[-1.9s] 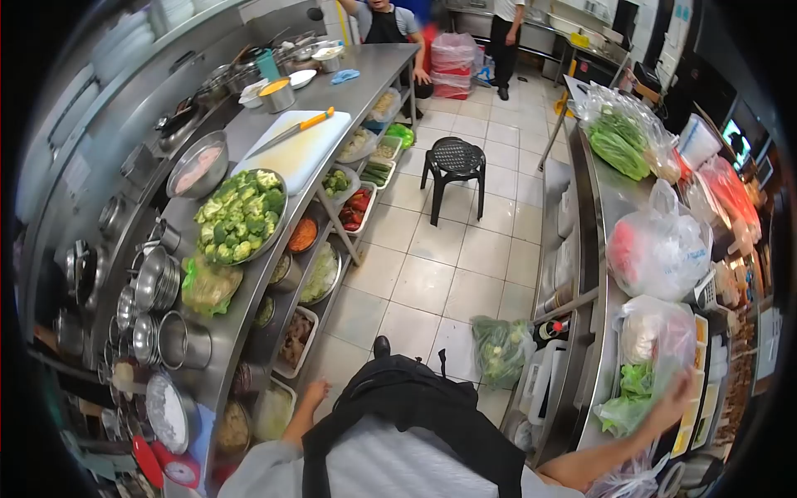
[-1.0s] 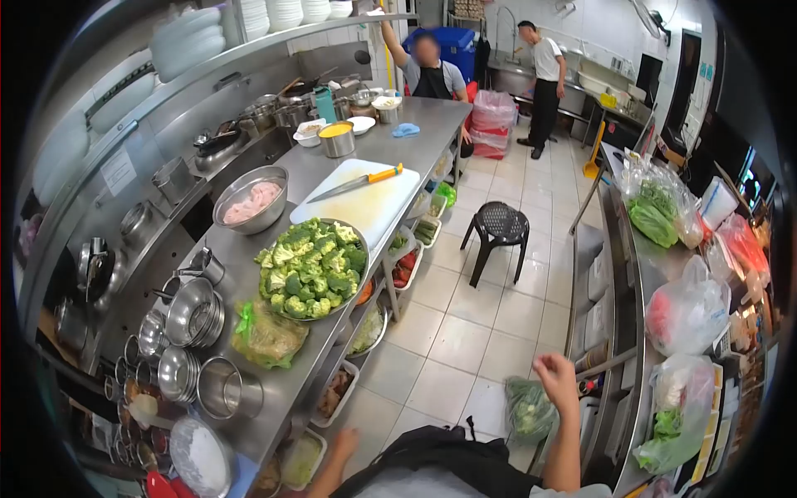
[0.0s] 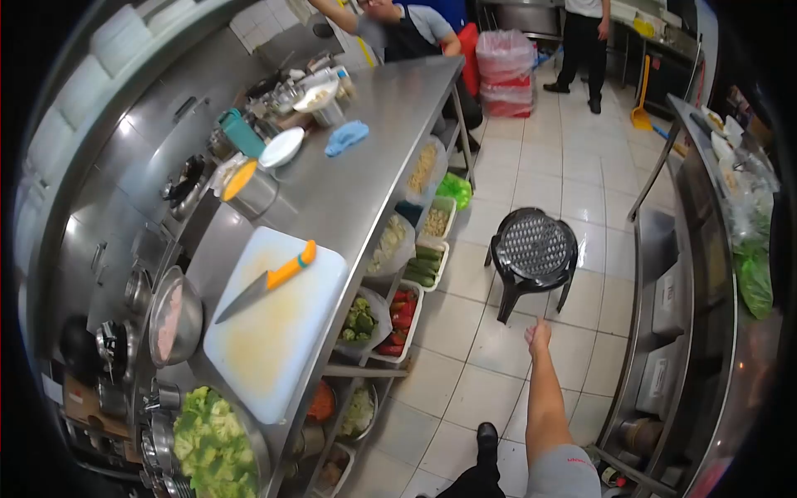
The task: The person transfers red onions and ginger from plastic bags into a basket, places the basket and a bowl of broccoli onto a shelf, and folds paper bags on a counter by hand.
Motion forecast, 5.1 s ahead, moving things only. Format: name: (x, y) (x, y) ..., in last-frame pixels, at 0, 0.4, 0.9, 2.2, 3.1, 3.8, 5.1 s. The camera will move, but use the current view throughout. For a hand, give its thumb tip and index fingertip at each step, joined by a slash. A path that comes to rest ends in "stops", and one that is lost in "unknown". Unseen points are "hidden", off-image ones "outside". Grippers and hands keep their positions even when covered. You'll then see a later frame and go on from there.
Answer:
black plastic stool: (534, 253) (533, 252) (509, 303) (416, 458) (419, 439) stops
white perforated plastic basket: (333, 471) (333, 471) (333, 471) (333, 471) (333, 471) (348, 476) outside
left hand: outside/(344, 496) (359, 477)/(359, 475) (367, 473)/(368, 470) outside outside outside outside
right hand: (539, 310)/(536, 315) (547, 282)/(543, 290) (516, 337)/(529, 337) (440, 487)/(458, 481) (369, 482)/(375, 478) (374, 489)/(380, 484) outside

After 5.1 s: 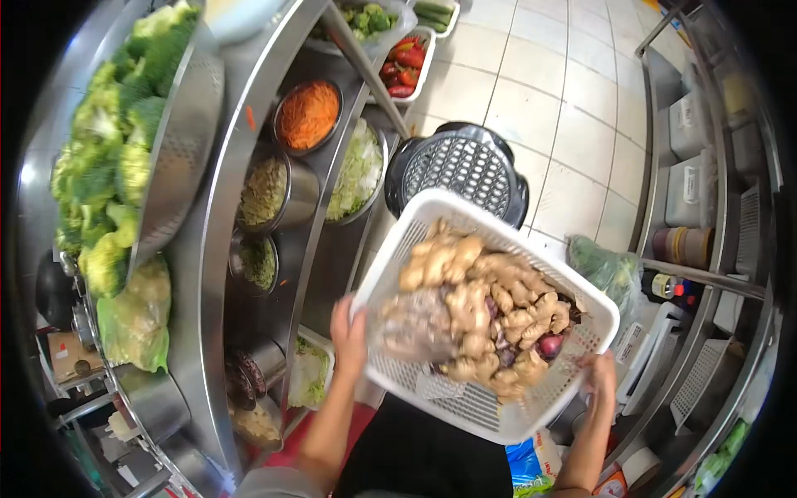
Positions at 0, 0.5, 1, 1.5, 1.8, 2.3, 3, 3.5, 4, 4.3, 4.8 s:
white perforated plastic basket: (479, 317) (461, 207) stops
small crumpled clear bag with brown contents: (415, 325) (446, 147) (434, 115) stops
large branched ginger root: (473, 366) (473, 366) (473, 366) (473, 366) (473, 366) (429, 262) (434, 256) (427, 116) stops
elongated ginger root: hidden hidden hidden hidden hidden hidden hidden hidden hidden (505, 249) (524, 109)
small knobby ginger piece: hidden (426, 221) (416, 214) (397, 131) stops
stubby ginger piece: hidden hidden hidden hidden hidden hidden (513, 177) (548, 102) (473, 80) stops
left hand: (363, 307)/(357, 295) (431, 143)/(401, 115) (445, 222)/(399, 199) (415, 141)/(375, 120) (410, 165)/(393, 141) (446, 264)/(457, 252) (428, 256)/(430, 235) (415, 126)/(390, 114) (479, 248)/(483, 232) (445, 264)/(446, 254) (461, 166)/(452, 133)
right hand: (581, 361)/(583, 345) (497, 308)/(502, 296) (543, 280)/(543, 266) (468, 187)/(461, 178) (482, 196)/(473, 191) (457, 117)/(459, 104) (508, 197)/(516, 177) (539, 148)/(560, 131) (506, 198)/(512, 163) (492, 266)/(498, 236) (532, 117)/(539, 96)

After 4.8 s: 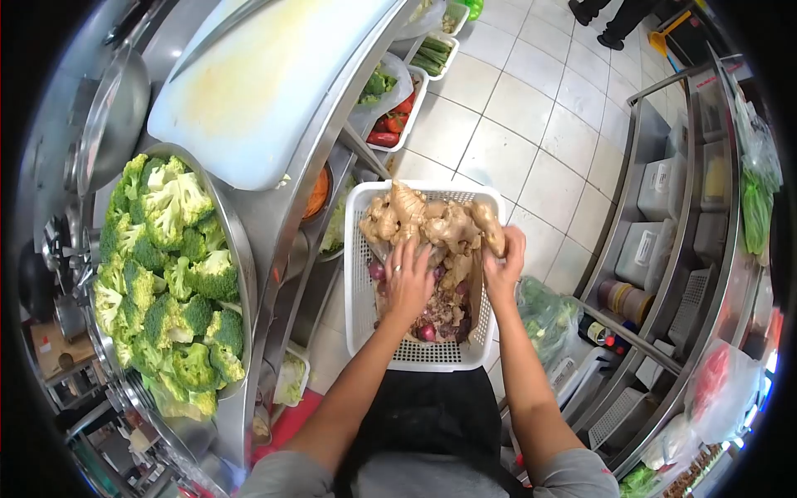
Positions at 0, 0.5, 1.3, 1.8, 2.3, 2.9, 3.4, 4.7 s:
elongated ginger root: (488, 228) (469, 205) stops
bright red onion: hidden hidden (436, 273) (436, 273) (436, 273) (447, 285) (447, 327) (428, 315)
handful of red onions: (377, 271) (377, 271) (377, 271) (377, 271) (377, 271) (377, 271) (377, 271) (390, 300)
left hand: (427, 272)/(425, 247) (406, 280)/(408, 265) (425, 299)/(430, 289) (452, 291)/(450, 287) (406, 292)/(401, 284) (407, 313)/(401, 299) (450, 270)/(449, 260) (400, 316)/(394, 298)
right hand: (491, 247)/(501, 231) (478, 266)/(483, 250) (450, 307)/(464, 295) (455, 319)/(457, 312) (438, 291)/(443, 276) (441, 293)/(453, 278) (445, 336)/(443, 320) (418, 322)/(427, 305)

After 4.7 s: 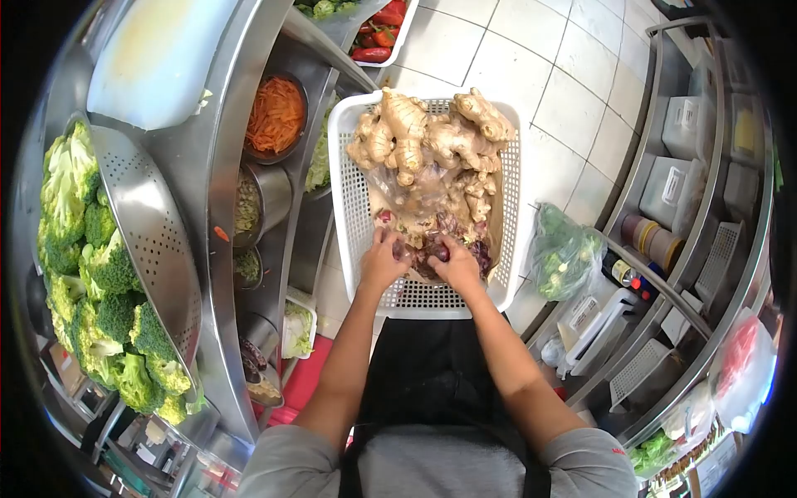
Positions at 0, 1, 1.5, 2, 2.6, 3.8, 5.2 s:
white perforated plastic basket: (428, 203) (428, 203) (428, 203) (428, 203) (458, 225) (450, 231) (434, 192)
bright red onion: (440, 253) (466, 246) (515, 180) (512, 156) hidden hidden (509, 156)
handful of red onions: (392, 239) (391, 268) (358, 116) (360, 118) (352, 128) stops
left hand: (407, 256)/(398, 235) (404, 273)/(398, 254) (376, 121)/(346, 102) (380, 132)/(344, 99) (495, 348)/(515, 327) (492, 381)/(492, 367) outside
right hand: (428, 262)/(438, 241) (459, 244)/(463, 228) (503, 179)/(520, 169) (487, 181)/(515, 151) (520, 285)/(515, 268) outside outside

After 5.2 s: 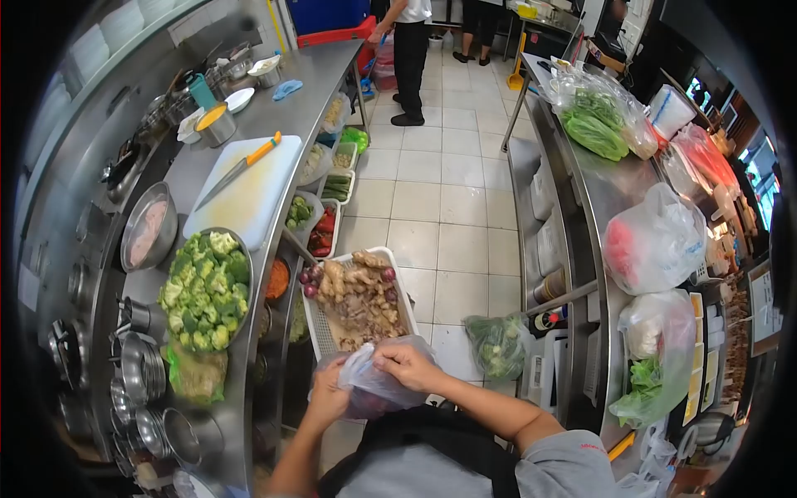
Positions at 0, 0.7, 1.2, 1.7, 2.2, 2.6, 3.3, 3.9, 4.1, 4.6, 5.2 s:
thin plastic onion bag: (374, 380) (333, 339) (330, 349) (359, 356) (386, 355) (378, 362) (363, 337) (366, 344) (361, 339) (351, 331) (346, 338)
left hand: (357, 375)/(366, 363) (332, 354)/(340, 344) (326, 366)/(330, 361) (334, 367)/(325, 372) (359, 354)/(352, 357) (343, 325)/(346, 329) (349, 347)/(326, 334) (349, 367)/(350, 372) (337, 364)/(336, 372) (325, 339)/(328, 349) (313, 336)/(323, 339)
right hand: (375, 360)/(376, 368) (377, 324)/(378, 318) (366, 311)/(359, 306) (357, 325)/(372, 336) (387, 306)/(388, 324) (398, 338)/(386, 349) (394, 328)/(404, 312) (393, 339)/(399, 343) (391, 333)/(395, 338) (383, 335)/(383, 338) (364, 343)/(367, 343)

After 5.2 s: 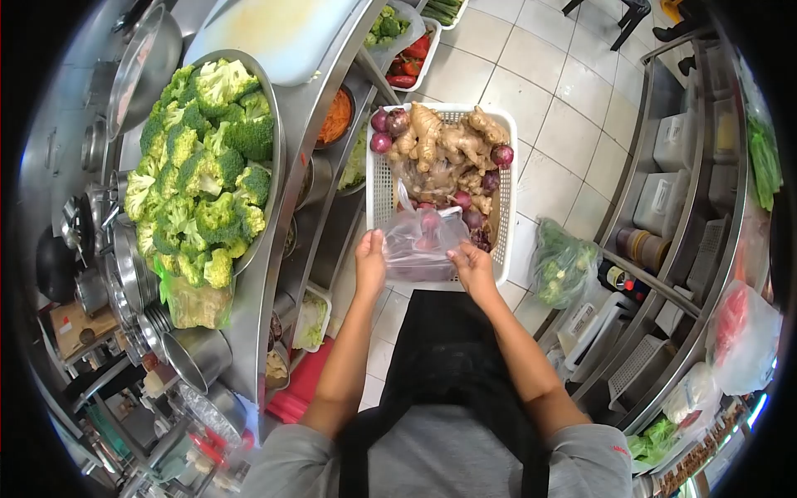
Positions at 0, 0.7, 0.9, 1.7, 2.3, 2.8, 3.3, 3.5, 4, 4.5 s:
thin plastic onion bag: (423, 242) (432, 229) (445, 240) (470, 215) (429, 203) (430, 216) (470, 222) (454, 229) (460, 219) (484, 215)
handful of red onions: (387, 128) (387, 128) (387, 128) (387, 128) (387, 128) (387, 128) (387, 128) (388, 129) (393, 122) (385, 144)
left hand: (375, 229)/(387, 234) (409, 248)/(418, 232) (445, 280)/(444, 261) (422, 242)/(421, 235) (426, 235)/(428, 228) (418, 238)/(387, 216) (451, 227)/(440, 203) (404, 152)/(375, 131) (414, 124)/(394, 112) (401, 152)/(385, 133)
right hand: (447, 256)/(450, 255) (444, 251)/(450, 228) (469, 247)/(469, 240) (483, 243)/(481, 230) (457, 241)/(457, 224) (461, 241)/(464, 233) (475, 241)/(477, 233) (466, 240)/(470, 232) (469, 233)/(470, 211) (498, 224)/(483, 220)

